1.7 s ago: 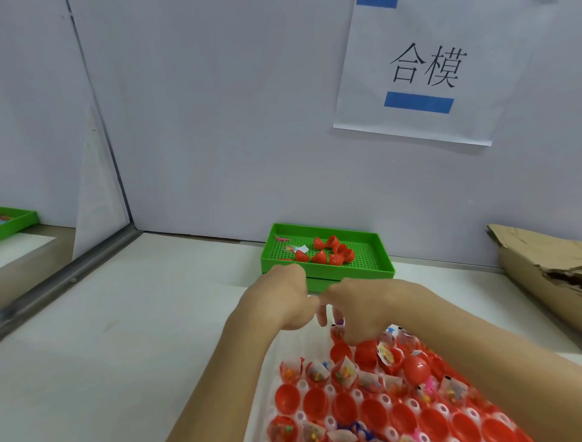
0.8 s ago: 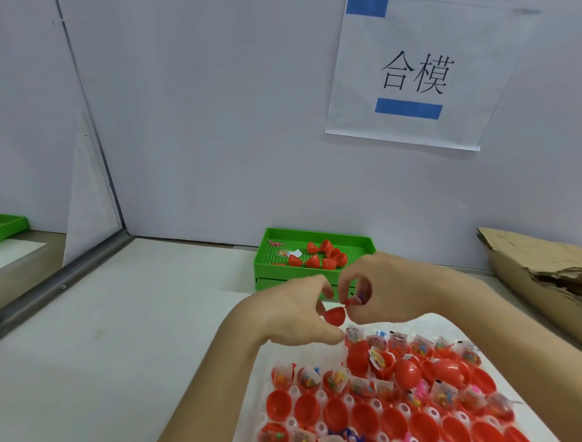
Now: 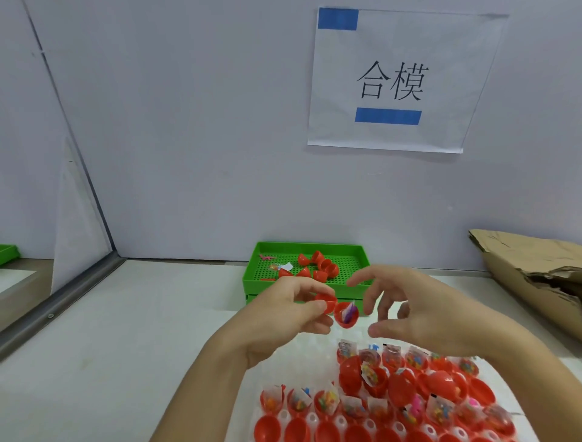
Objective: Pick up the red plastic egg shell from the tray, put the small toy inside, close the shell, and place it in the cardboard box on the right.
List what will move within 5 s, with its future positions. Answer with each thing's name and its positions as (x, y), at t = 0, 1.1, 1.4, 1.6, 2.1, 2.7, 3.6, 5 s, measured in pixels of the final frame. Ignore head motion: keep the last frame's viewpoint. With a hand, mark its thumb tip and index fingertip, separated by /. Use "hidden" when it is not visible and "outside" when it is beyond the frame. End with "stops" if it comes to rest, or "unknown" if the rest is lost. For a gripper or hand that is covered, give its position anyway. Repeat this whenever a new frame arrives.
red plastic egg shell with purple toy: (338, 310) (367, 294) (369, 274) (372, 275) (390, 296) (395, 296) (396, 292) (393, 284)
left hand: (324, 303)/(336, 294) (339, 303)/(351, 280) (382, 284)/(360, 262) (371, 278)/(357, 268) (403, 302)/(385, 284) (398, 306)/(391, 280) (392, 288)/(398, 279) (394, 291)/(408, 281)
right hand: (361, 333)/(345, 287) (370, 303)/(369, 286) (368, 287)/(373, 274) (369, 294)/(377, 278) (382, 297)/(372, 279) (390, 281)/(379, 281) (386, 275)/(379, 250) (412, 281)/(397, 270)

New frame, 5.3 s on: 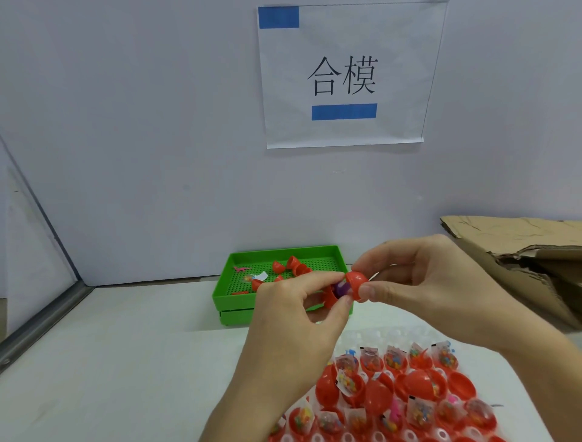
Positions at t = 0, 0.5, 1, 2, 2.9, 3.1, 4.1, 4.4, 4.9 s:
red plastic egg shell with purple toy: (346, 289) (343, 289) (345, 281) (341, 287) (339, 285) (339, 284) (337, 277) stops
left hand: (353, 295)/(364, 275) (351, 299)/(361, 275) (357, 301)/(355, 273) (351, 303)/(355, 286) (349, 302)/(354, 274) (350, 297)/(354, 266) (350, 295)/(349, 257) (348, 294)/(350, 257) (351, 298)/(353, 258)

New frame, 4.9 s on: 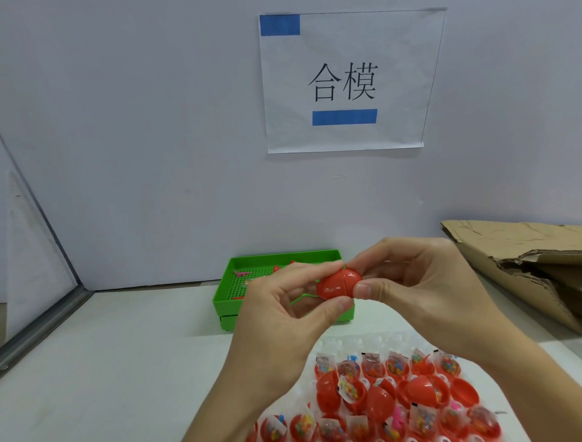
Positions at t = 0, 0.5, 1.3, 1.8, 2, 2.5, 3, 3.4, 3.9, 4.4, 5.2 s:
red plastic egg shell with purple toy: (339, 284) (338, 288) (337, 295) (335, 285) (333, 291) (323, 289) (323, 278) (335, 276) (333, 284) (331, 284) (335, 277)
left hand: (353, 303)/(354, 263) (355, 311)/(352, 264) (335, 302)/(352, 268) (348, 299)/(355, 263) (340, 305)/(351, 267) (313, 298)/(338, 271) (336, 290)/(337, 262) (341, 290)/(345, 256) (335, 295)/(344, 254) (334, 294)/(342, 256) (327, 271)/(344, 276)
right hand: (353, 290)/(347, 273) (349, 290)/(350, 280) (341, 297)/(339, 288) (344, 290)/(343, 277) (341, 293)/(337, 282) (331, 290)/(322, 279) (339, 274)/(332, 259) (347, 272)/(312, 267) (328, 286)/(308, 270) (329, 289)/(308, 274) (322, 304)/(316, 250)

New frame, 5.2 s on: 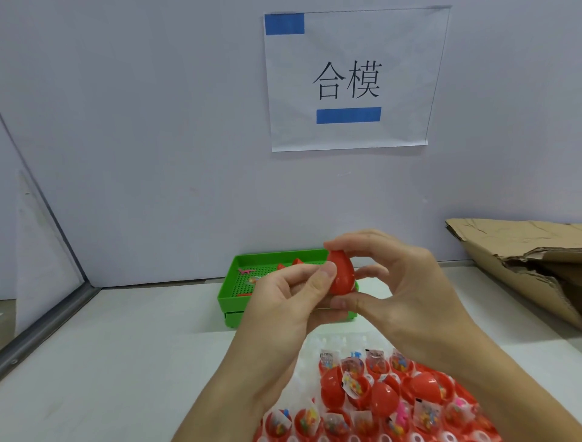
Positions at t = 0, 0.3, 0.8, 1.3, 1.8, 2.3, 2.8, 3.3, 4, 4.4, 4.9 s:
left hand: (332, 266)/(348, 272) (344, 278)/(327, 261) (335, 289)/(334, 253) (341, 290)/(351, 268) (319, 281)/(337, 256) (363, 290)/(344, 244) (353, 280)/(356, 252) (363, 286)/(364, 256) (321, 259)/(330, 252) (310, 261)/(308, 256) (328, 289)/(325, 265)
right hand: (326, 300)/(321, 246) (340, 261)/(328, 250) (352, 269)/(340, 250) (342, 272)/(339, 269) (342, 250)/(315, 265) (332, 272)/(313, 260) (329, 272)/(312, 273) (333, 272)/(313, 273) (370, 221)/(319, 284) (348, 251)/(336, 268) (312, 279)/(319, 268)

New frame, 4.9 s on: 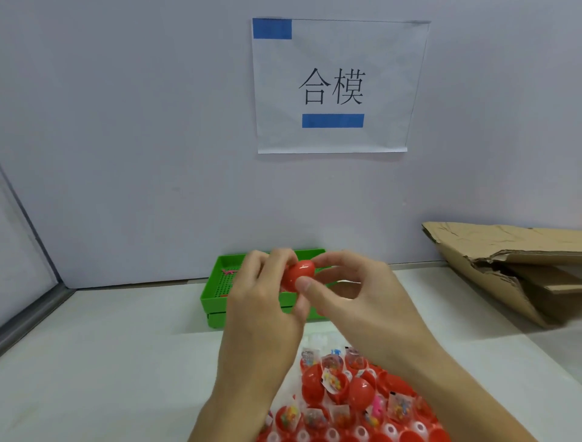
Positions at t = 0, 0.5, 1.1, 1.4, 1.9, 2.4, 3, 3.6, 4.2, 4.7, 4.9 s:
red plastic egg shell with purple toy: hidden (431, 229) (561, 223) (561, 223) hidden hidden hidden hidden hidden hidden hidden
red plastic egg shell with colorful packet: (325, 384) (325, 384) (325, 384) (325, 384) (325, 384) (325, 382) (306, 355) (315, 313) (321, 277) (314, 269) (314, 274)
left hand: (311, 289)/(308, 266) (343, 289)/(312, 245) (318, 282)/(319, 277) (296, 311)/(300, 322) (319, 379)/(322, 350) (324, 384)/(325, 361) (303, 352)/(309, 342) (299, 317)/(316, 298) (316, 283)/(310, 279) (323, 287)/(313, 264) (318, 292)/(319, 266)
right hand: (295, 280)/(301, 269) (408, 235)/(402, 232) (410, 240)/(394, 236) (369, 263)/(357, 271) (358, 292)/(346, 299) (356, 297)/(341, 303) (349, 306)/(335, 311) (323, 333)/(312, 321) (316, 305)/(319, 286) (309, 305)/(317, 284) (328, 282)/(333, 265)

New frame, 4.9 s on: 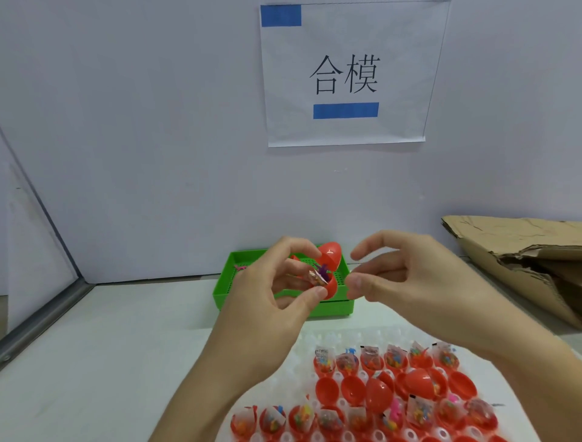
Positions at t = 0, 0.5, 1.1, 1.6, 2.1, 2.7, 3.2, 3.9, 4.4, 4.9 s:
red plastic egg shell with colorful packet: (326, 271) (340, 287) (335, 271) (337, 271) (333, 269) (337, 267) (335, 277) (345, 284) (342, 278) (333, 281)
left hand: (331, 289)/(332, 262) (337, 308)/(336, 271) (332, 272)/(332, 264) (332, 266)/(335, 262) (330, 277)/(323, 264) (342, 284)/(335, 266) (346, 290)/(345, 274) (356, 295)/(358, 275) (353, 290)/(357, 270) (349, 285)/(356, 274)
right hand: (341, 278)/(347, 261) (348, 281)/(337, 266) (352, 280)/(342, 269) (355, 271)/(343, 267) (357, 260)/(355, 240) (340, 278)/(338, 267) (334, 273)/(333, 279) (349, 270)/(343, 281) (339, 269)/(338, 257) (334, 270)/(338, 274)

